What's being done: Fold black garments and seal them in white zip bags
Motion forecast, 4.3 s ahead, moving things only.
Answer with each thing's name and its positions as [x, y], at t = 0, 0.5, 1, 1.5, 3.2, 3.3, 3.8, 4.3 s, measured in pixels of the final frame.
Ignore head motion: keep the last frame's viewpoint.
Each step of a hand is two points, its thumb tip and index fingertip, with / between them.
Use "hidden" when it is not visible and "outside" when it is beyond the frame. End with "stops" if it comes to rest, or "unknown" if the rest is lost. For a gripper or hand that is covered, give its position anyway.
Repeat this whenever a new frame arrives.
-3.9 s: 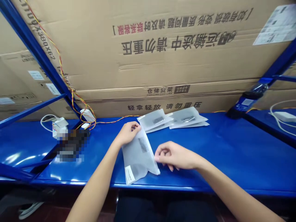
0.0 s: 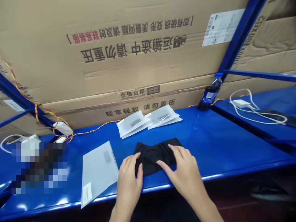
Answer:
black garment: [156, 156] [155, 154] [156, 155] [159, 170] [160, 169] [157, 160] [156, 157] [157, 155]
left hand: [138, 164]/[140, 154] [124, 156]/[125, 152] [128, 154]/[129, 155] [131, 201]/[137, 202] [123, 184]/[128, 180] [123, 161]/[124, 162] [148, 164]/[151, 158] [142, 172]/[148, 167]
right hand: [161, 158]/[168, 146] [190, 140]/[188, 140] [178, 144]/[178, 140] unknown

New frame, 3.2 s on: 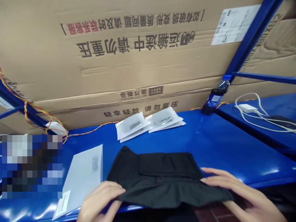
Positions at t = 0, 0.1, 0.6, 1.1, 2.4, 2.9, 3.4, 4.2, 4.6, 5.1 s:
translucent white zip bag: [82, 178] [82, 178] [82, 178] [82, 178] [72, 176] [95, 171] [130, 163] [116, 168] [134, 194] [138, 195]
black garment: [162, 179] [159, 170] [158, 165] [159, 164] [148, 164] [144, 173] [137, 184] hidden hidden hidden
left hand: [120, 198]/[126, 193] [121, 170]/[122, 170] [149, 173]/[152, 166] [142, 183]/[149, 177] [100, 169]/[93, 162] unknown
right hand: [213, 191]/[204, 184] [204, 171]/[199, 167] [186, 155]/[190, 159] [178, 151]/[181, 143] [142, 176]/[142, 153] unknown

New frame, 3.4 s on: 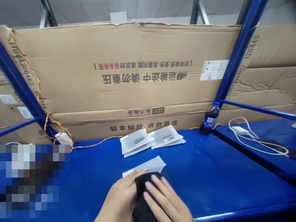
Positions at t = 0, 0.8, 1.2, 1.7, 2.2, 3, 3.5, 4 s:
translucent white zip bag: [146, 169] [134, 172] [150, 196] [153, 195] [138, 192] [104, 149] [106, 143] [106, 143]
left hand: [134, 194]/[151, 174] [129, 195]/[149, 174] outside/[136, 217] outside [107, 209]/[113, 213] [106, 155]/[118, 146] [115, 153]/[121, 139] [153, 182]/[157, 163]
right hand: [152, 208]/[141, 197] [138, 187]/[134, 178] [164, 207]/[155, 206] outside [171, 197]/[165, 194] [146, 179]/[143, 182] [147, 179]/[142, 181] [136, 190]/[127, 160]

